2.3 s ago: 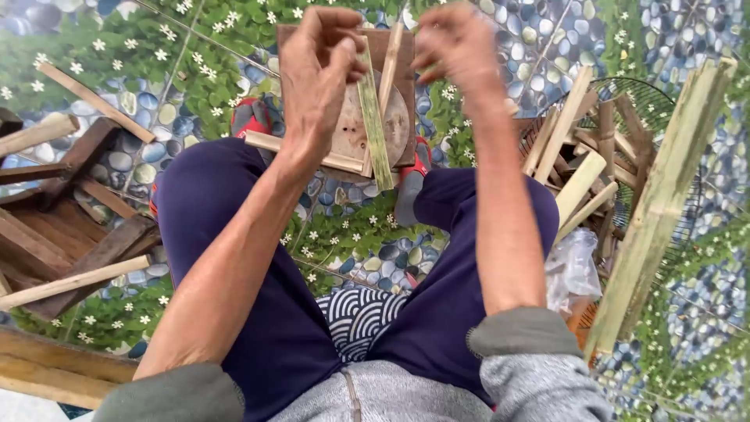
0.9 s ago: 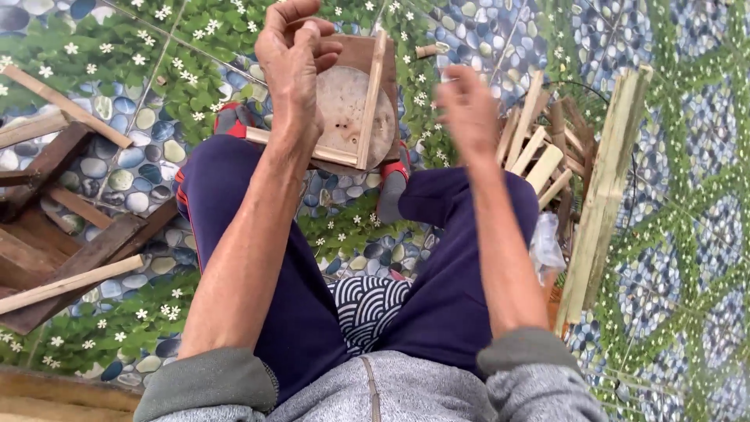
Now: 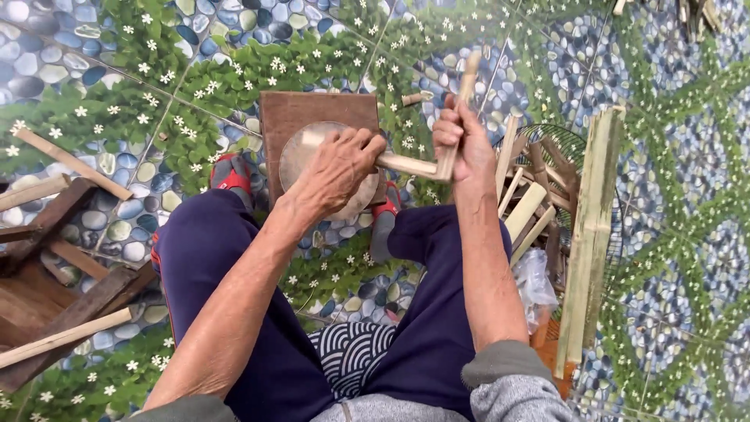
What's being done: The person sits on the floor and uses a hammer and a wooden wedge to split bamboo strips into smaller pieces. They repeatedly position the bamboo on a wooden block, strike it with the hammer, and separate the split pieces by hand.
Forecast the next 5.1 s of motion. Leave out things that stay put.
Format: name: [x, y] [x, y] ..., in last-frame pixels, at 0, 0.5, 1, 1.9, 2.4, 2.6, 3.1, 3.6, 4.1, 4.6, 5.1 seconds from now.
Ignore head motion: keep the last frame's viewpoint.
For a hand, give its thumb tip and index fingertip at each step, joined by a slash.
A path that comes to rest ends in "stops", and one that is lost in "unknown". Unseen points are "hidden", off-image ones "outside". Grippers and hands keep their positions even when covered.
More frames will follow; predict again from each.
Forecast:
short brown bamboo strip: [384, 159] [352, 99] [352, 106] [333, 91] [297, 96] [323, 133] [322, 189] [329, 186] [345, 190] stops
long brown bamboo strip: [458, 115] [455, 71] [472, 73] [356, 59] [344, 84] [356, 73] [384, 82] [408, 96] [354, 105] [351, 102] [357, 95]
left hand: [372, 167]/[377, 149] [355, 101]/[371, 110] [357, 99]/[373, 115] [337, 79]/[357, 98] [307, 80]/[308, 66] [332, 136]/[335, 122] [335, 186]/[331, 177] [364, 175]/[369, 165] [364, 117]/[356, 120] [358, 114]/[362, 116] [351, 130]/[360, 127]
right hand: [461, 101]/[449, 95] [501, 120]/[478, 144] unknown

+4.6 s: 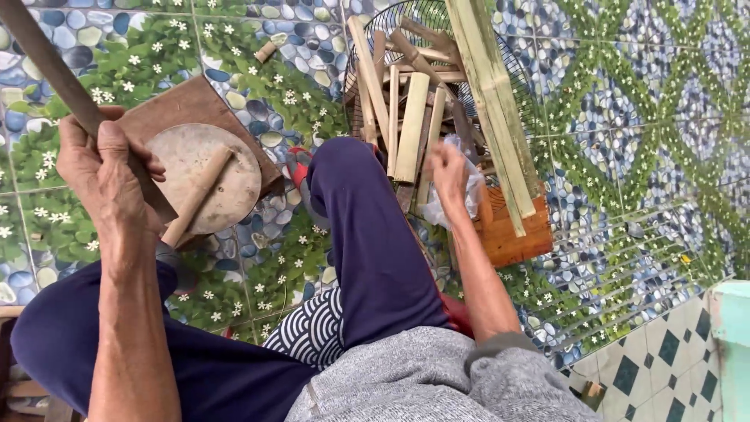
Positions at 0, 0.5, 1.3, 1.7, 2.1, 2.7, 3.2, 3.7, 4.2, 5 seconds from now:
long brown bamboo strip: [84, 111] [98, 97] [153, 110] [153, 111] [145, 137] [132, 130] [146, 148] [159, 205] [125, 197] [126, 201]
claw hammer: hidden [420, 183] [489, 90] [377, 29] [261, 98] [257, 93] [247, 98] [240, 149] [240, 161] [236, 153]
left hand: [108, 118]/[121, 117] [130, 136]/[138, 128] [157, 131]/[165, 120] [156, 129]/[158, 115] [145, 144]/[146, 137] [137, 140]/[129, 135] [151, 156]/[147, 152] [160, 210]/[162, 210] [130, 194]/[131, 198] [126, 195]/[133, 204]
right hand: [436, 153]/[432, 144] [418, 170]/[420, 165] [457, 137]/[473, 126] [340, 78]/[345, 54] [237, 121]/[243, 114] [231, 104]/[236, 105] [226, 107]/[231, 114] [215, 151]/[226, 154] [217, 157]/[224, 150] [220, 149]/[224, 140]

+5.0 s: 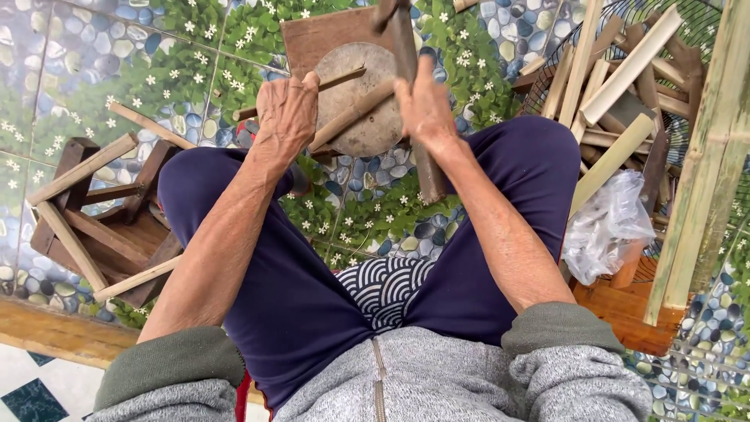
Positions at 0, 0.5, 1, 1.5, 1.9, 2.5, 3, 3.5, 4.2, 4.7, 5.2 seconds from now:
long brown bamboo strip: [300, 94] [296, 100] [310, 100] [309, 100] [308, 101] [315, 93] [320, 65] [334, 40] [346, 26] [278, 25] outside
claw hammer: [412, 91] [406, 112] [420, 106] [422, 109] [419, 104] [428, 80] [448, 56] [403, 98] [395, 118] [379, 104] [401, 115]
left hand: [303, 88]/[303, 98] [298, 95]/[304, 110] [314, 97]/[310, 104] [305, 99]/[309, 103] [307, 100]/[310, 105] [310, 96]/[317, 97] [330, 72]/[318, 68] [326, 39]/[346, 61] [341, 35]/[359, 56] [279, 14]/[297, 24] outside/[292, 0]
right hand: [401, 81]/[408, 74] [388, 99]/[394, 97] [406, 87]/[410, 82] [406, 101]/[413, 99] [401, 95]/[406, 93] [407, 71]/[415, 52] [427, 48]/[434, 35] [391, 109]/[397, 72] [377, 131]/[384, 101] [363, 113]/[373, 65] [406, 119]/[368, 67]

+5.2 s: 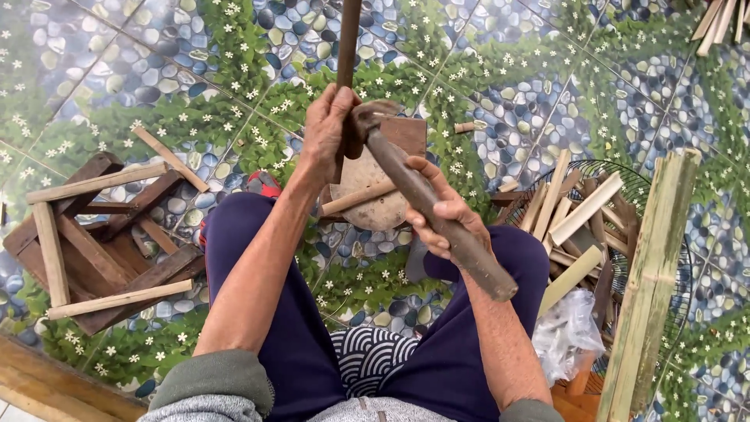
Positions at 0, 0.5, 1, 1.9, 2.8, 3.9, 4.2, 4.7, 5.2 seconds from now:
long brown bamboo strip: [345, 84] [363, 133] [398, 163] [402, 183] [409, 173] [412, 167] [405, 171] [396, 183] [406, 187]
claw hammer: [428, 202] [487, 143] [531, 124] [520, 126] [551, 139] [530, 134] [526, 138] [516, 131] [524, 131]
left hand: [346, 85]/[355, 100] [368, 127]/[375, 136] [403, 156]/[407, 172] [410, 174]/[412, 193] [408, 167]/[411, 188] [414, 161]/[414, 181] [412, 163]/[410, 185] [409, 171]/[405, 192] [418, 178]/[413, 197]
right hand: [433, 206]/[408, 162] [443, 150]/[444, 130] [519, 122]/[494, 133] [502, 125]/[485, 127] [578, 119]/[541, 132] [518, 123]/[499, 136] [508, 127]/[494, 140] [497, 127]/[485, 140] [504, 119]/[498, 131]

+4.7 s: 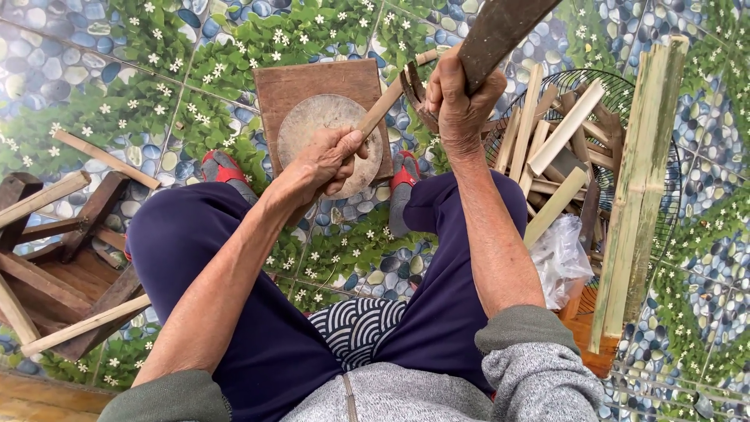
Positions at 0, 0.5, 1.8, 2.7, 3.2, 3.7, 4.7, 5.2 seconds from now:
long brown bamboo strip: [348, 148] [360, 149] [367, 113] [368, 109] [369, 109] [376, 113] [352, 108] [341, 123]
claw hammer: [471, 61] [481, 60] [530, 70] [520, 73] [516, 79] [547, 61] [498, 86] [509, 64]
left hand: [360, 131]/[360, 156] [372, 136]/[371, 159] [370, 126]/[361, 141] [370, 131]/[368, 141] [370, 127]/[369, 136] [378, 129]/[363, 145] [360, 124]/[369, 133] [335, 137]/[340, 137]
right hand: [446, 60]/[437, 79] [453, 49]/[450, 65] [549, 58]/[520, 61] [551, 51]/[510, 64] [543, 60]/[508, 65] [578, 36]/[539, 51] [522, 66]/[487, 74] [515, 55]/[481, 67]

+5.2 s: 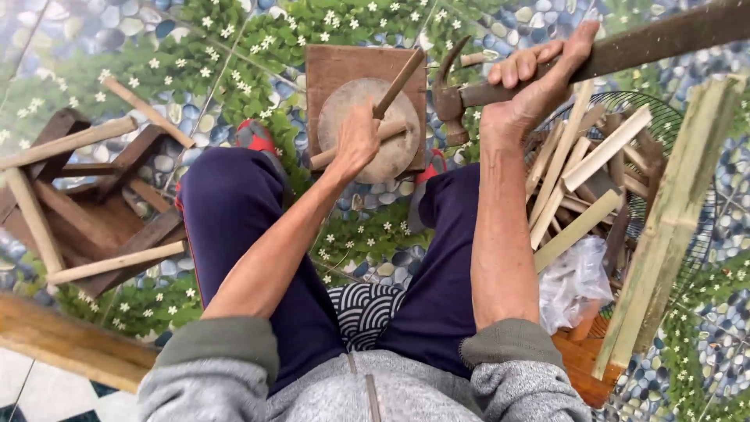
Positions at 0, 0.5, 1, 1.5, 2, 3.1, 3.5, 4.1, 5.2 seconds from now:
long brown bamboo strip: [380, 108] [356, 127] [356, 127] [356, 127] [356, 127] [356, 127] [356, 127] [356, 127] hidden
claw hammer: [568, 66] [517, 59] [475, 70] [394, 68] [373, 82] [362, 97] stops
clear plastic bag: [572, 281] [572, 281] [572, 281] [572, 281] [572, 281] [572, 281] [567, 287] [582, 302] [630, 326]
left hand: [373, 120]/[377, 121] [375, 55]/[393, 64] [394, 80]/[388, 77] [315, 30]/[324, 34] [311, 33]/[322, 41] [432, 121]/[425, 119] [426, 115]/[418, 116] [405, 115]/[411, 115] [395, 154]/[388, 140]
right hand: [579, 55]/[540, 64] [543, 43]/[508, 52] [524, 9]/[492, 45] [384, 35]/[381, 69] [364, 76]/[371, 75] [610, 274]/[609, 278] [566, 289]/[569, 291] [610, 289]/[604, 301] [414, 85]/[408, 84]

